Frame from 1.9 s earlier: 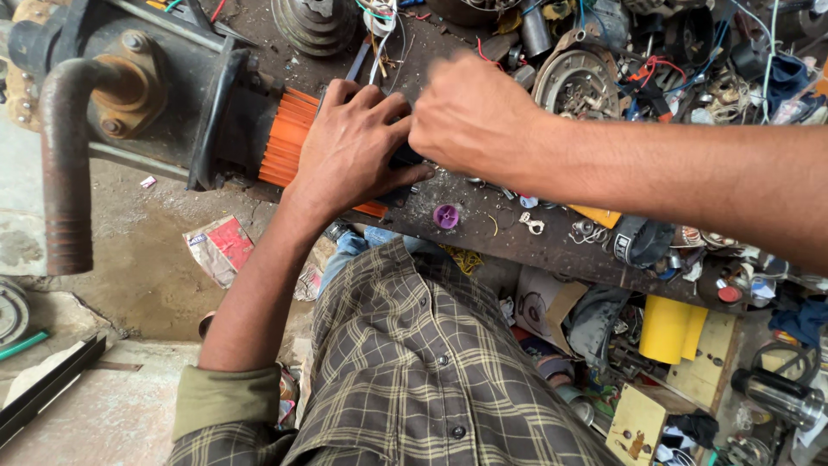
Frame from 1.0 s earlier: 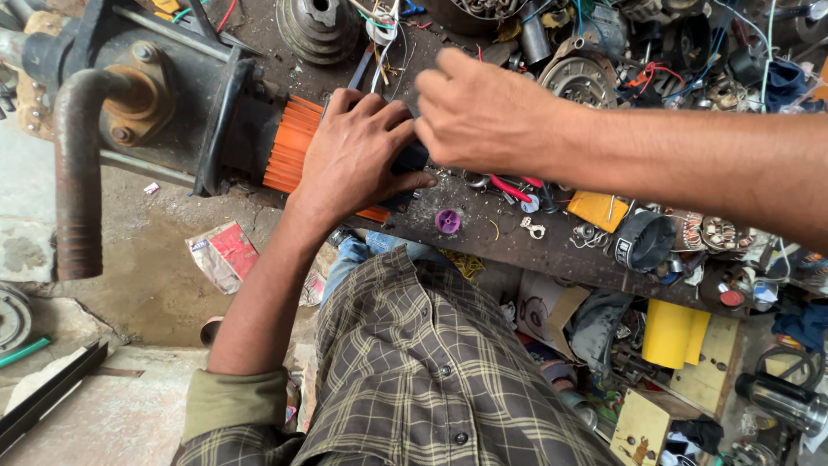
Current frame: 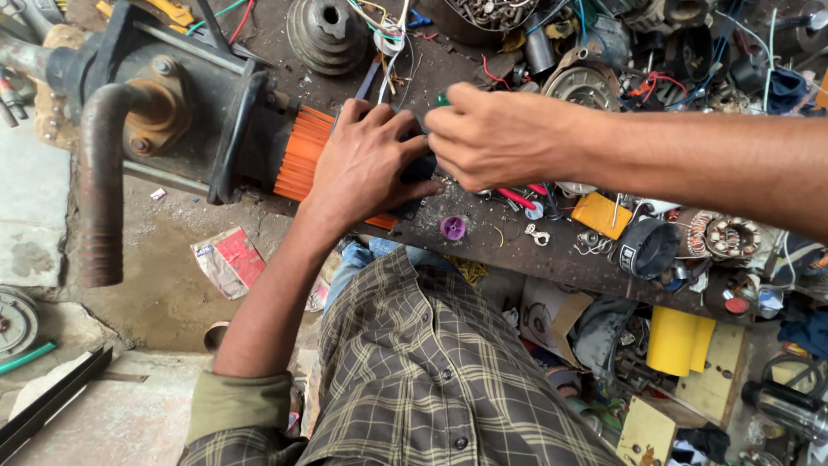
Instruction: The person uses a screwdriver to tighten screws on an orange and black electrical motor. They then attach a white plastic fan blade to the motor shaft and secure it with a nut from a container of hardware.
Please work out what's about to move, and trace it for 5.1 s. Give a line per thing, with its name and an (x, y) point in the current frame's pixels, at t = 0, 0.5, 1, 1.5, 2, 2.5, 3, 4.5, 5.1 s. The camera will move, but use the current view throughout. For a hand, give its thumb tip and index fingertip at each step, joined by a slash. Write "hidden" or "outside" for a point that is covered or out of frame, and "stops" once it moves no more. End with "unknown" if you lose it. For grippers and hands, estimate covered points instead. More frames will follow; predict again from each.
orange and black pump motor: (243, 137) (247, 139) (247, 140) (236, 135) (237, 128) (224, 126) (200, 138) (231, 166) (231, 166)
black fan cover: (646, 247) (646, 247) (646, 247) (646, 247) (646, 247) (646, 247) (646, 247) (655, 272) (672, 269)
small yellow screwdriver: hidden hidden hidden hidden hidden hidden (516, 230) hidden (665, 256)
left hand: (438, 191)/(420, 146) (436, 194)/(416, 151) (436, 195)/(424, 145) (433, 193)/(423, 148) (435, 194)/(413, 157) (435, 192)/(433, 138) (436, 182)/(439, 152) (672, 280)/(716, 218) (662, 279)/(710, 231)
right hand: (472, 153)/(480, 138) (459, 160)/(460, 147) (442, 147)/(453, 133) (465, 155)/(475, 138) (459, 158)/(451, 142) (444, 151)/(456, 139) (512, 246)/(517, 228) (699, 288)/(675, 275) (710, 277)/(685, 266)

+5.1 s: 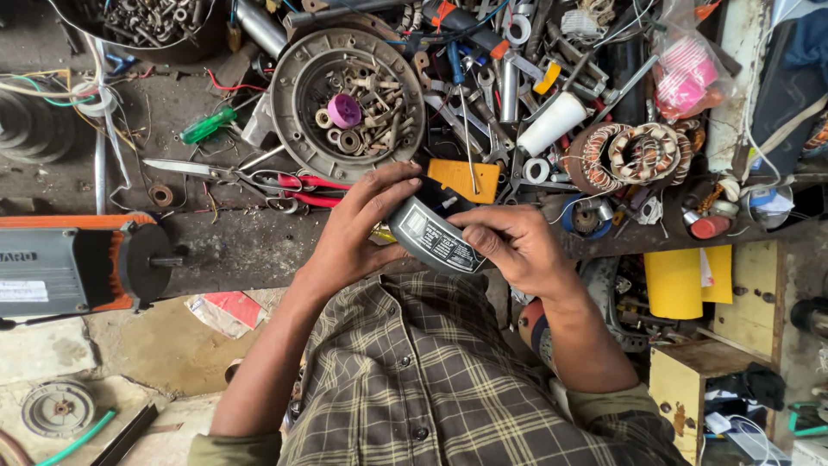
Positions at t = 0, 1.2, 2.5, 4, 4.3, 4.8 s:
black fan cover: (437, 233) (458, 153) (205, 297) (230, 285) (305, 255) (498, 143)
short white wire: hidden (416, 214) (361, 183) (361, 183) hidden hidden
left hand: (418, 254)/(418, 181) (390, 224)/(396, 206) (229, 322)/(199, 316) (265, 316)/(211, 314) (292, 304)/(254, 285) (319, 188)/(283, 169)
right hand: (464, 234)/(451, 222) (494, 176)/(510, 110) (243, 282)/(171, 257) (243, 292)/(207, 224) (368, 254)/(342, 213) (490, 185)/(510, 173)

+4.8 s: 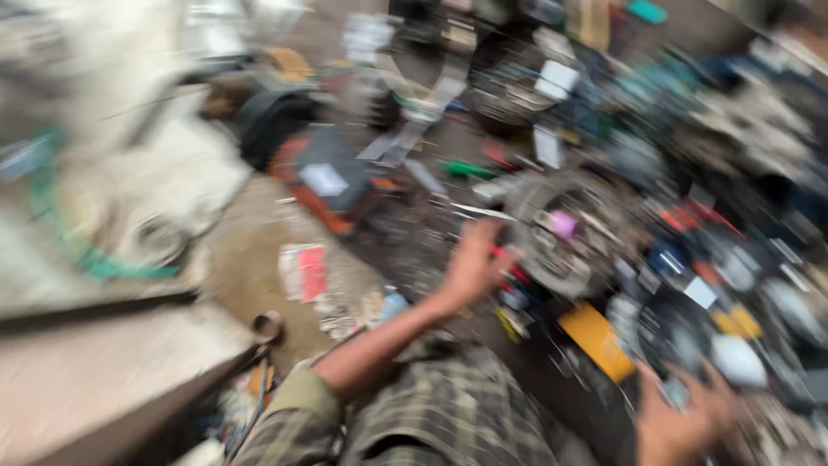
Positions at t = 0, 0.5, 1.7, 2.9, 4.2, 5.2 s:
black fan cover: (673, 334) (601, 342) (577, 233) (562, 253) stops
round metal dish of hardware: (565, 233) (551, 231) (464, 293) outside hidden hidden
purple plastic cap: (561, 224) (561, 224) (460, 301) outside hidden hidden
short white wire: hidden hidden hidden (542, 409) (515, 411) (515, 411)
left hand: (517, 254)/(502, 222) (509, 233)/(508, 228) (400, 311)/(412, 302) outside outside/(507, 461) (324, 309)/(332, 293)
right hand: (636, 357)/(663, 363) (586, 385)/(612, 385) (570, 290)/(593, 278) outside outside (547, 306)/(579, 299)

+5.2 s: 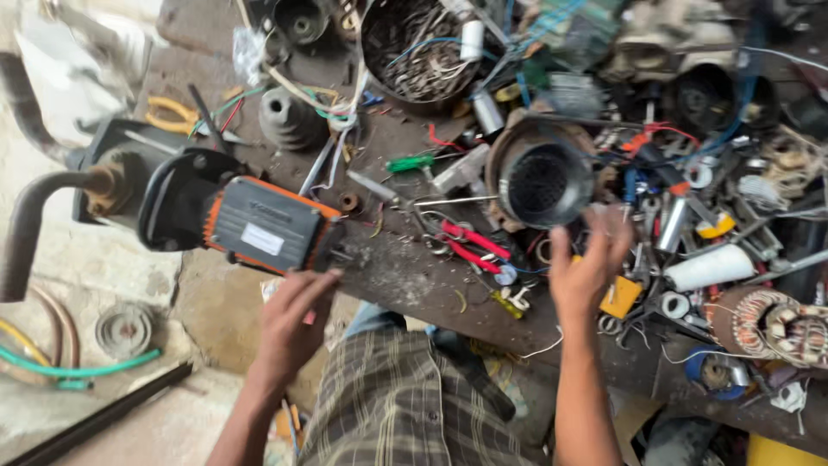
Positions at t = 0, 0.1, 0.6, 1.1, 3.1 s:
black fan cover: (545, 184) (545, 184) (749, 259) (458, 261) hidden
left hand: (334, 294)/(337, 274) (281, 270)/(281, 250) (355, 234)/(366, 209) (456, 246)/(453, 206) (598, 233)/(611, 219)
right hand: (559, 232)/(589, 214) (579, 204)/(620, 190) (785, 299)/(815, 283) (515, 265)/(527, 251) outside

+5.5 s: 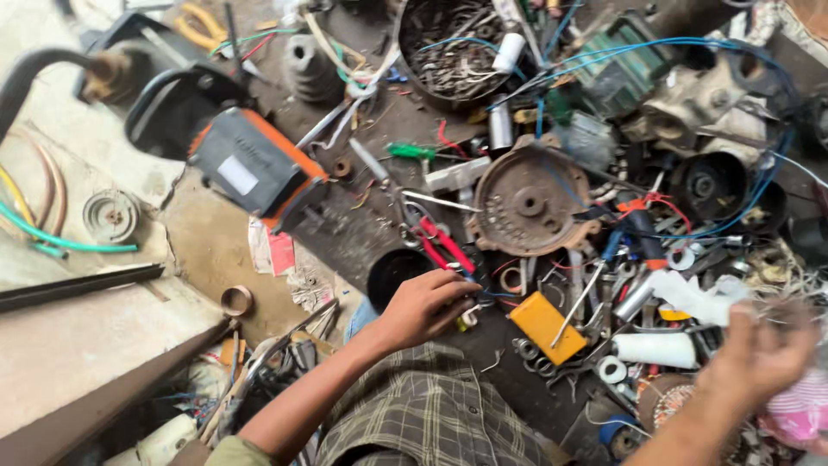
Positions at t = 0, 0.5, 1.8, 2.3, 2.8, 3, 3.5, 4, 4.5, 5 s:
orange and black pump motor: (201, 132) (201, 132) (201, 132) (201, 132) (201, 132) (201, 132) (172, 144) (179, 130) (177, 101) (177, 101)
black fan cover: (399, 278) (399, 278) (463, 249) (458, 199) stops
white plastic fan blade: (699, 298) (591, 313) (576, 334) (349, 251) (319, 227) (322, 239) (346, 234) (353, 227) (310, 222) (308, 220)
left hand: (466, 303)/(474, 284) (556, 329)/(568, 286) (430, 245)/(427, 222) (317, 274)/(329, 255) (274, 248)/(292, 232) (295, 244)/(314, 235) (293, 201)/(303, 197) (304, 209)/(305, 206) (269, 250)/(277, 236) (206, 234)/(195, 223)
right hand: (781, 326)/outside (583, 350)/(614, 339) (579, 355)/(606, 346) (359, 251)/(376, 227) (332, 243)/(345, 223) (328, 253)/(339, 224) (350, 242)/(357, 217) (356, 237)/(371, 213) (312, 235)/(330, 203) (311, 220)/(315, 215)

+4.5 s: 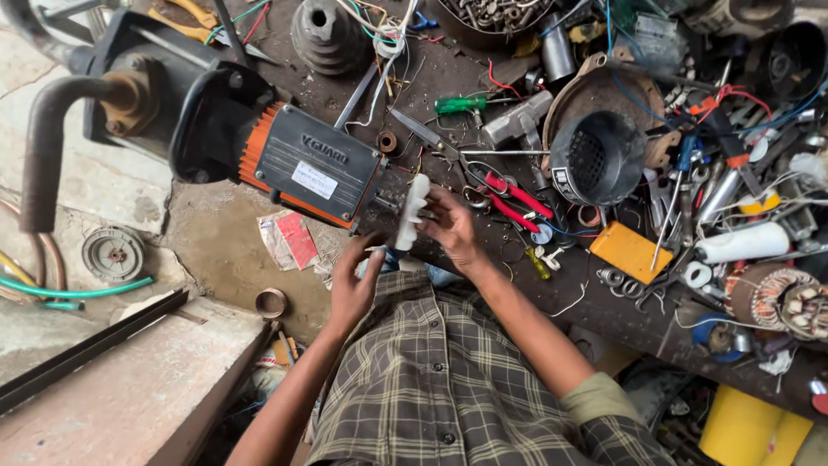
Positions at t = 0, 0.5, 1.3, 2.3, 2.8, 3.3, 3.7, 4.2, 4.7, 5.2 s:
white plastic fan blade: (411, 212) (398, 211) (399, 213) (391, 208) (395, 201) (395, 202) (396, 196) (393, 201) (389, 201) hidden
left hand: (380, 253)/(379, 235) (358, 253)/(362, 245) (405, 201)/(424, 184) (405, 180)/(407, 178) (396, 172)/(400, 171) (392, 171)/(403, 174) (394, 174)/(402, 170) (392, 173)/(407, 173) (392, 175)/(404, 174) (419, 159)/(409, 156)
right hand: (421, 225)/(421, 187) (406, 209)/(400, 204) (411, 210)/(404, 229) (500, 177)/(485, 136) (468, 169)/(475, 122) (440, 170)/(450, 124) (451, 174)/(466, 122) (420, 215)/(436, 172) (441, 189)/(431, 190) (446, 113)/(434, 98)

